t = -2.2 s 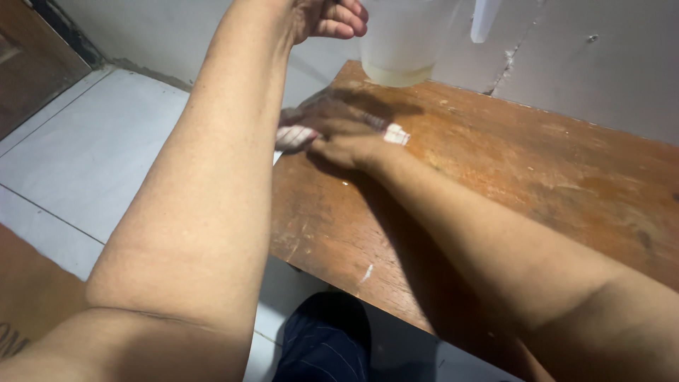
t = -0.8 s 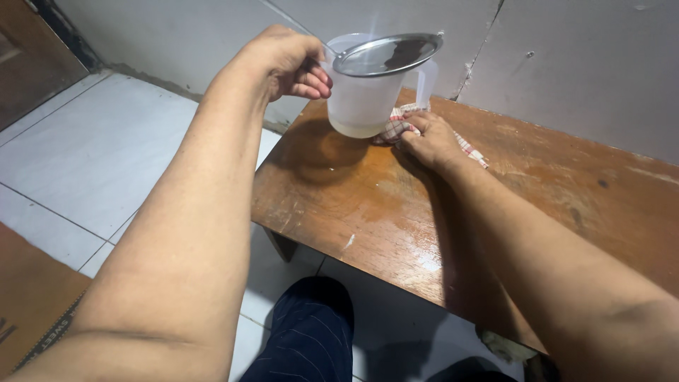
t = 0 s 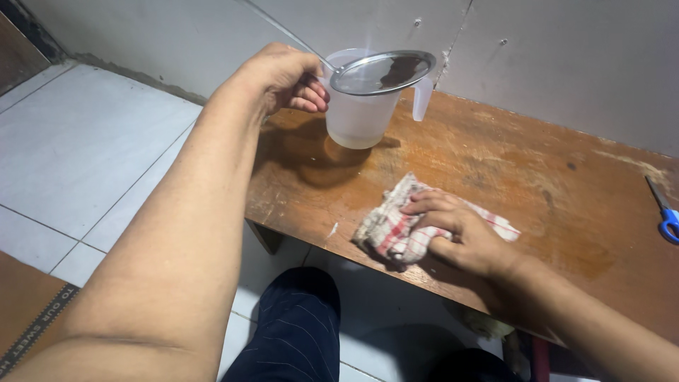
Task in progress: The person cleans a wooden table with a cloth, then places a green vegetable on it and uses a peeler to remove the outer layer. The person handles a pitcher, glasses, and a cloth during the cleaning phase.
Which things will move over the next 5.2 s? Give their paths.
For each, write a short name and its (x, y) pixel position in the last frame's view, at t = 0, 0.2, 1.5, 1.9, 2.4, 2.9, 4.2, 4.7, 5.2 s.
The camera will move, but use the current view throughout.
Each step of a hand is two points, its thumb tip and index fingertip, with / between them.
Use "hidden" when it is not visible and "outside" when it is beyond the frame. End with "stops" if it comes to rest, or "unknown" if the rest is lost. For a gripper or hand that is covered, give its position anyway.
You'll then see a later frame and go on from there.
red and white checkered cloth: (419, 221) (471, 219) (532, 194) (542, 236) stops
translucent plastic pitcher: (361, 104) (373, 112) (451, 137) (464, 154) (564, 217) outside outside outside outside
long-handled metal strainer: (382, 73) (396, 82) (476, 109) (489, 124) (572, 173) outside outside outside outside
left hand: (317, 71)/(322, 80) (330, 78)/(336, 86) (400, 98)/(406, 106) (412, 106)/(418, 115) (484, 135)/(484, 149) (588, 192)/(583, 201) outside outside outside
right hand: (432, 239)/(417, 235) (484, 238)/(465, 230) (518, 210)/(528, 182) (535, 181)/(538, 144) (598, 204)/(588, 197) outside outside outside outside

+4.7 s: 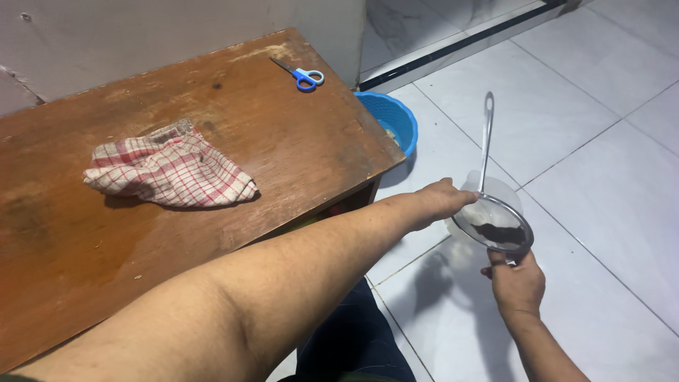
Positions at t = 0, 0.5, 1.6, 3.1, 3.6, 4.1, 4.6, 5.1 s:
red and white checkered cloth: (170, 170) (170, 170) (170, 170) (170, 170) (170, 170) (170, 170) (170, 170) (197, 174)
translucent plastic pitcher: (483, 215) (461, 246) (452, 232) (434, 242) stops
long-handled metal strainer: (491, 222) (468, 245) (462, 221) hidden (457, 230) stops
blue-handled scissors: (299, 74) (299, 74) (299, 74) (319, 78) (433, 161) (404, 237) (399, 237) (407, 236)
left hand: (476, 198)/(450, 191) (429, 233)/(417, 225) (457, 207)/(449, 209) (312, 86)/(312, 88) (396, 112)/(390, 114) (374, 135)/(370, 132) (318, 119)/(310, 121) (182, 146)/(153, 129)
right hand: (491, 247)/(499, 249) (467, 269)/(474, 271) (454, 251)/(456, 248) (317, 90)/(340, 89) (428, 156)/(436, 168) (395, 225)/(399, 235) (403, 201)/(403, 213) (413, 132)/(419, 138)

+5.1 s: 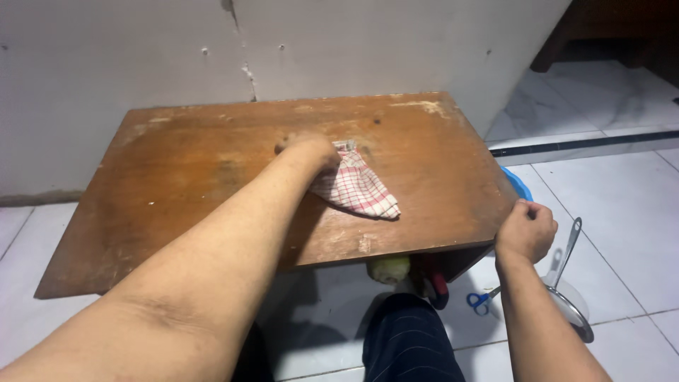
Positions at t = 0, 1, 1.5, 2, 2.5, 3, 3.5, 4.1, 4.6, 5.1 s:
red and white checkered cloth: (348, 180) (299, 161) (310, 135) (294, 109) (277, 105) (190, 106) (156, 104) (155, 127) (146, 151) (142, 180)
left hand: (333, 158)/(314, 139) (269, 113)/(242, 95) (282, 143)/(274, 125) (271, 114)/(263, 99) (253, 111)/(244, 97) (164, 118)/(155, 101) (129, 116)/(120, 100) (128, 143)/(114, 126) (122, 172)/(105, 155) (120, 203)/(99, 186)
right hand: (522, 203)/(524, 210) (306, 100)/(316, 84) (287, 138)/(290, 125) (277, 109)/(279, 100) (257, 106)/(260, 98) (168, 108)/(174, 100) (135, 108)/(140, 99) (135, 136)/(136, 125) (126, 164)/(125, 150) (118, 195)/(118, 179)

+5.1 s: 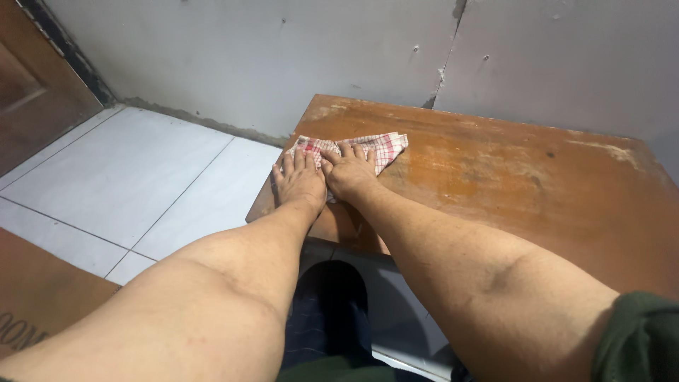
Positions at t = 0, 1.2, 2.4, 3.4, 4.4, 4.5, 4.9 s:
red and white checkered cloth: (345, 156) (335, 174) (354, 180) (513, 229) (576, 222) (596, 225) outside
left hand: (321, 169)/(309, 151) (311, 188)/(300, 173) (333, 190)/(315, 172) (484, 232)/(464, 205) (551, 223)/(534, 195) (573, 228)/(553, 199) (534, 212)/(519, 182)
right hand: (325, 162)/(324, 149) (316, 183)/(315, 168) (339, 185)/(334, 171) (495, 233)/(492, 212) (559, 224)/(560, 204) (579, 228)/(581, 208) (670, 263)/outside

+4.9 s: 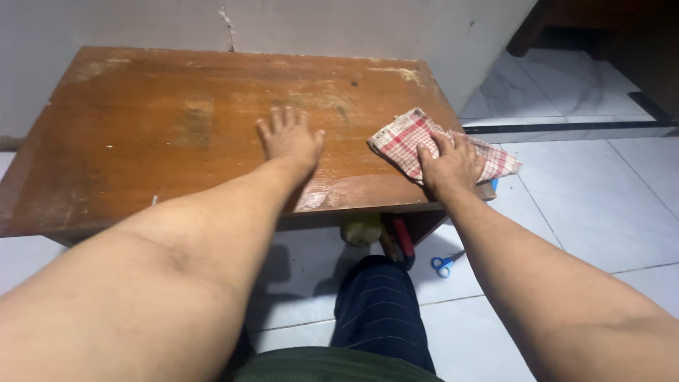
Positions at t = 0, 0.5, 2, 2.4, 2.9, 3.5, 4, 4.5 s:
red and white checkered cloth: (435, 152) (416, 90) (303, 114) (261, 134) (272, 102) (239, 127) (249, 132) (273, 125)
left hand: (325, 133)/(309, 108) (308, 128)/(285, 105) (232, 99)/(222, 93) (207, 133)/(197, 120) (187, 78)/(174, 79) (148, 58)/(163, 80) (210, 79)/(208, 97) (224, 76)/(221, 65)
right hand: (419, 145)/(435, 132) (396, 86)/(415, 73) (278, 125)/(289, 101) (245, 150)/(246, 120) (329, 83)/(322, 79) (263, 79)/(262, 68) (252, 96)/(271, 99) (265, 58)/(265, 51)

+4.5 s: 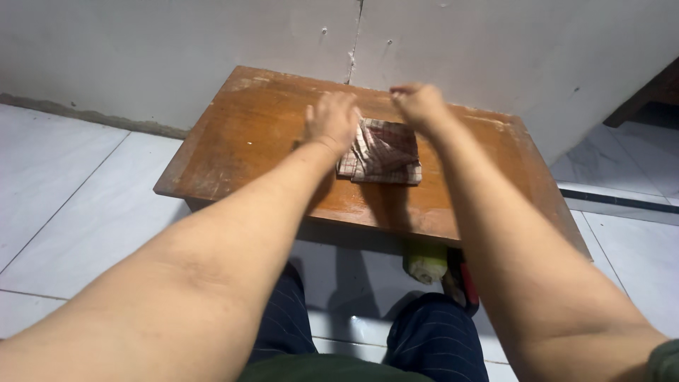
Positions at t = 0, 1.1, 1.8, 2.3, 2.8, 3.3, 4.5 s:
red and white checkered cloth: (380, 152) (369, 144) (396, 169) (470, 190) (423, 181) (497, 186) (525, 189)
left hand: (354, 107)/(351, 98) (359, 145)/(357, 127) (383, 167)/(379, 152) (403, 171)/(401, 166) (384, 171)/(379, 166) (379, 161)/(374, 162) (327, 144)/(321, 140)
right hand: (393, 98)/(391, 92) (372, 139)/(379, 124) (392, 167)/(403, 147) (473, 190)/(486, 173) (403, 178)/(430, 158) (495, 188)/(516, 174) (538, 197)/(549, 179)

